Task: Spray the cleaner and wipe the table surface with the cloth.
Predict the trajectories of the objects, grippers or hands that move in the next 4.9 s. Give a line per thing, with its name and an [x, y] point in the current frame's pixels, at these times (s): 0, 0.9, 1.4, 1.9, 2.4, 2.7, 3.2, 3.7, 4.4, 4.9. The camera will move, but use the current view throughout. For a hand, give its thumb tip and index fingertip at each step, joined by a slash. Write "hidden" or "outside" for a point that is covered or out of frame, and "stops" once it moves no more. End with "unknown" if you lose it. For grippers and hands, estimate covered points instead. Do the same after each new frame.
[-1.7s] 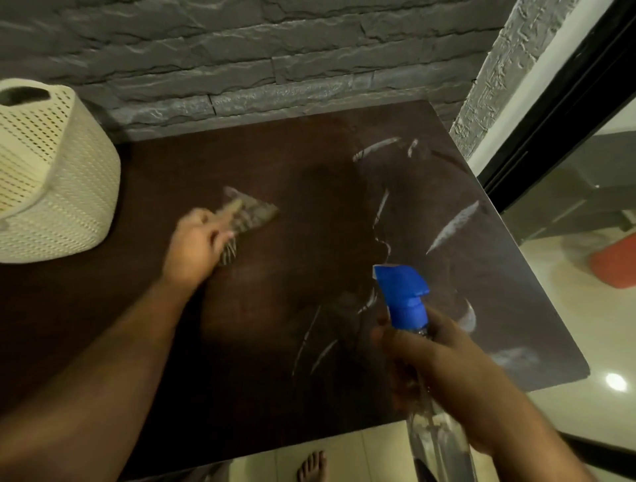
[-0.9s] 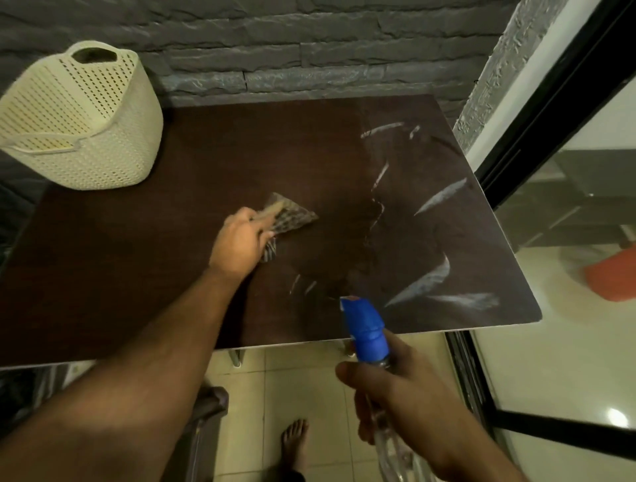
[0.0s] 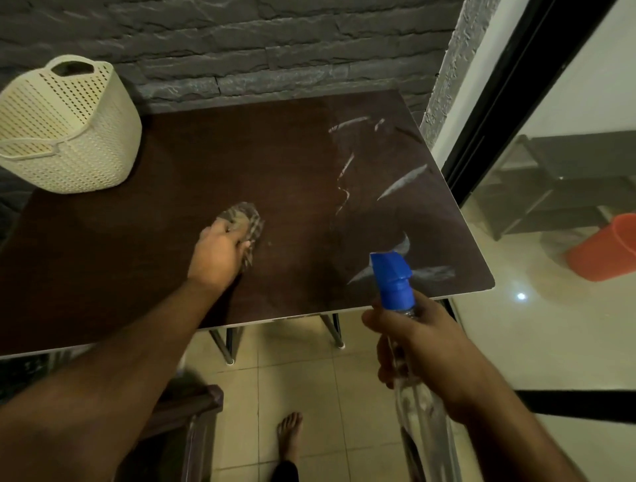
striped cloth: [241, 226] [336, 289] [323, 175] [318, 153] [312, 155] [295, 109] [291, 103] [299, 100] [371, 115] [389, 110]
clear spray bottle with blue nozzle: [414, 383] [402, 361] [376, 265] [354, 189] [392, 150] [386, 106] [383, 108] [396, 106] [395, 99] [404, 104]
left hand: [244, 244]/[246, 230] [310, 274]/[331, 261] [306, 179]/[315, 168] [300, 155]/[308, 142] [296, 166]/[302, 152] [289, 114]/[285, 107] [287, 106]/[282, 102] [299, 103]/[290, 99] [356, 110]/[361, 104] [375, 103]/[380, 91]
right hand: [361, 319]/[366, 305] [356, 299]/[362, 292] [345, 226]/[350, 222] [326, 156]/[333, 156] [358, 125]/[361, 125] [352, 78]/[359, 79] [354, 88]/[362, 90] [367, 83]/[371, 91] [368, 80]/[373, 88] [380, 87]/[384, 95]

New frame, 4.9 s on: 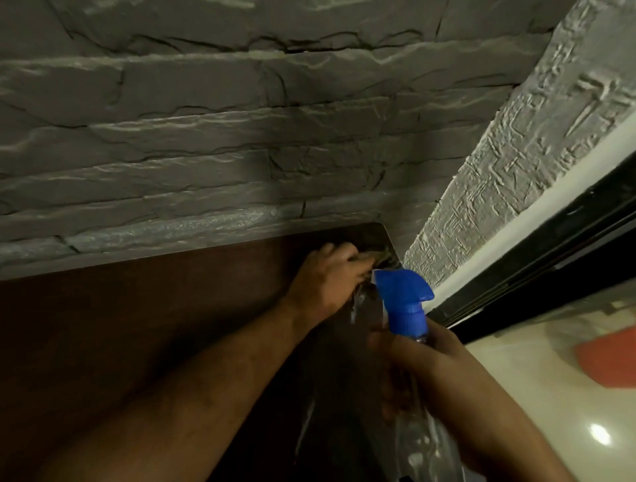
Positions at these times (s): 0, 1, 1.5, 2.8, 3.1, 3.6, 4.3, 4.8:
striped cloth: [371, 266] [295, 252] [390, 270] [376, 294] [290, 248] [323, 334] [236, 344] outside
clear spray bottle with blue nozzle: [420, 412] [489, 390] [471, 396] outside outside outside outside hidden
left hand: [348, 255]/[355, 233] [290, 263]/[287, 239] [386, 269]/[394, 257] [367, 335]/[381, 311] [281, 264]/[281, 237] [287, 366]/[305, 337] [229, 364]/[223, 323] outside/[336, 473]
right hand: [362, 346]/[371, 345] [431, 303]/[439, 290] [410, 325]/[420, 316] [440, 408]/[443, 402] [405, 437]/[408, 417] outside outside outside

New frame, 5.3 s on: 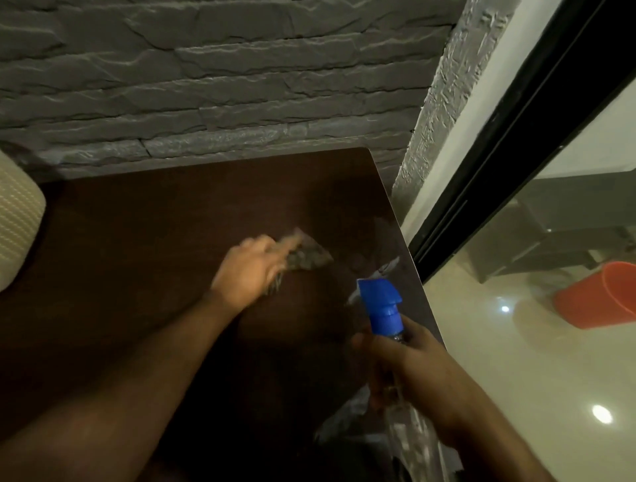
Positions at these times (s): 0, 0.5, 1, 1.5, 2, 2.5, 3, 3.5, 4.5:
striped cloth: [300, 254] [270, 219] [256, 259] [231, 320] [273, 292] [276, 271] [268, 323] [254, 374] [326, 341]
clear spray bottle with blue nozzle: [406, 407] [372, 366] outside outside outside outside outside outside outside
left hand: [281, 265]/[293, 243] [256, 235]/[256, 214] [256, 276]/[249, 253] [230, 338]/[219, 308] [274, 310]/[273, 278] [284, 298]/[289, 273] [261, 348]/[264, 323] [260, 409]/[267, 370] [317, 357]/[310, 324]
right hand: [353, 345]/[357, 330] [330, 312]/[340, 307] [345, 478]/[354, 453] outside outside [357, 449]/[367, 427] outside outside outside

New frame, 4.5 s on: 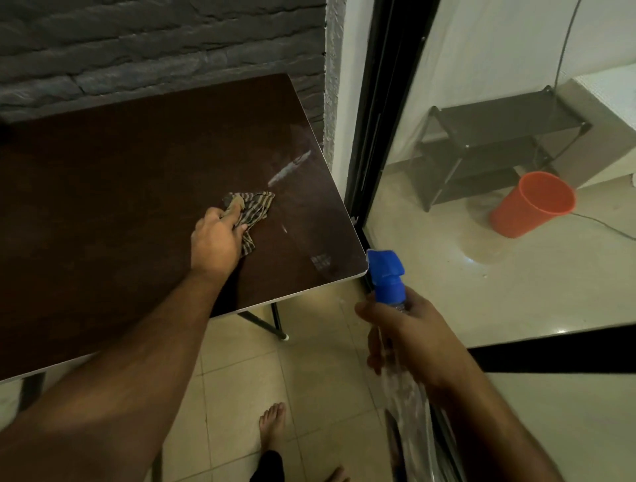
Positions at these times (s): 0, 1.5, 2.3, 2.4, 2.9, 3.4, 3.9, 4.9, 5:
striped cloth: [248, 212] [326, 223] [356, 269] [350, 212] [286, 157] [276, 108] [309, 113] [290, 76] [290, 75]
clear spray bottle with blue nozzle: [403, 380] [388, 311] [382, 302] [388, 302] [402, 277] [345, 188] [323, 145] [305, 111] [305, 112]
left hand: [241, 223]/[234, 200] [309, 228]/[323, 211] [340, 270]/[359, 253] [325, 206]/[333, 187] [284, 169]/[288, 144] [280, 126]/[286, 107] [304, 121]/[309, 106] [281, 78]/[284, 66] [281, 79]/[284, 64]
right hand: [356, 308]/[364, 304] [351, 254]/[358, 250] [352, 243]/[357, 244] [356, 243]/[363, 243] [361, 233]/[366, 232] [311, 161]/[320, 165] [297, 125]/[306, 137] [283, 96]/[291, 107] [280, 92]/[291, 104]

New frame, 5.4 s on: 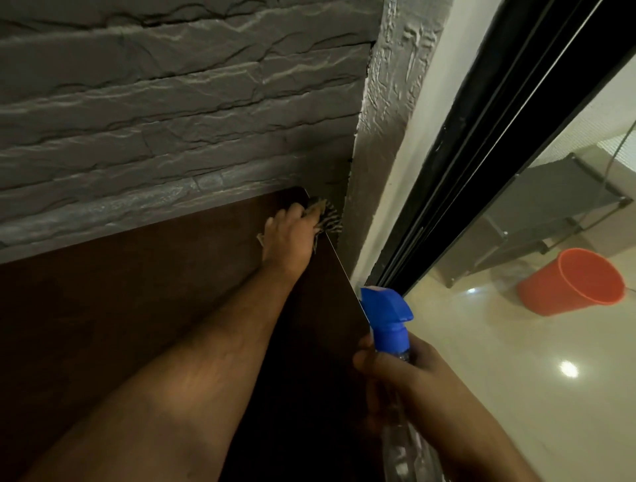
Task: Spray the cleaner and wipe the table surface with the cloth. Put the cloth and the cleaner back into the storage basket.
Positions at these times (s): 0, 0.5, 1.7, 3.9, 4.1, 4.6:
striped cloth: [323, 218] [426, 416] outside hidden outside outside
clear spray bottle with blue nozzle: [404, 419] outside hidden hidden outside outside
left hand: [315, 230]/[318, 203] [421, 457]/[425, 424] outside unknown
right hand: [350, 366]/[361, 356] outside unknown

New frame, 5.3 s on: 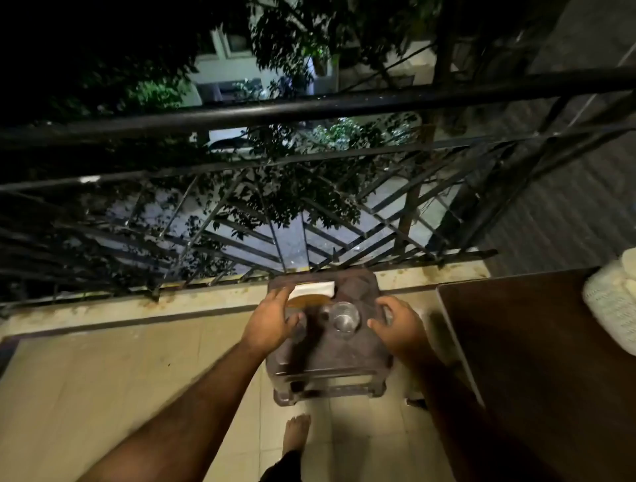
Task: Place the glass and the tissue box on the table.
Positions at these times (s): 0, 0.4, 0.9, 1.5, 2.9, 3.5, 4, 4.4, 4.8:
clear drinking glass: [297, 326] [294, 319] [304, 322] [553, 384] outside outside outside outside hidden
clear drinking glass: [344, 319] [341, 319] [339, 319] outside outside outside outside hidden hidden
left hand: [300, 315]/[295, 286] [296, 334]/[293, 297] [305, 338]/[306, 301] [571, 435]/[607, 363] outside outside outside [525, 391]/[523, 360] [317, 309]/[315, 285]

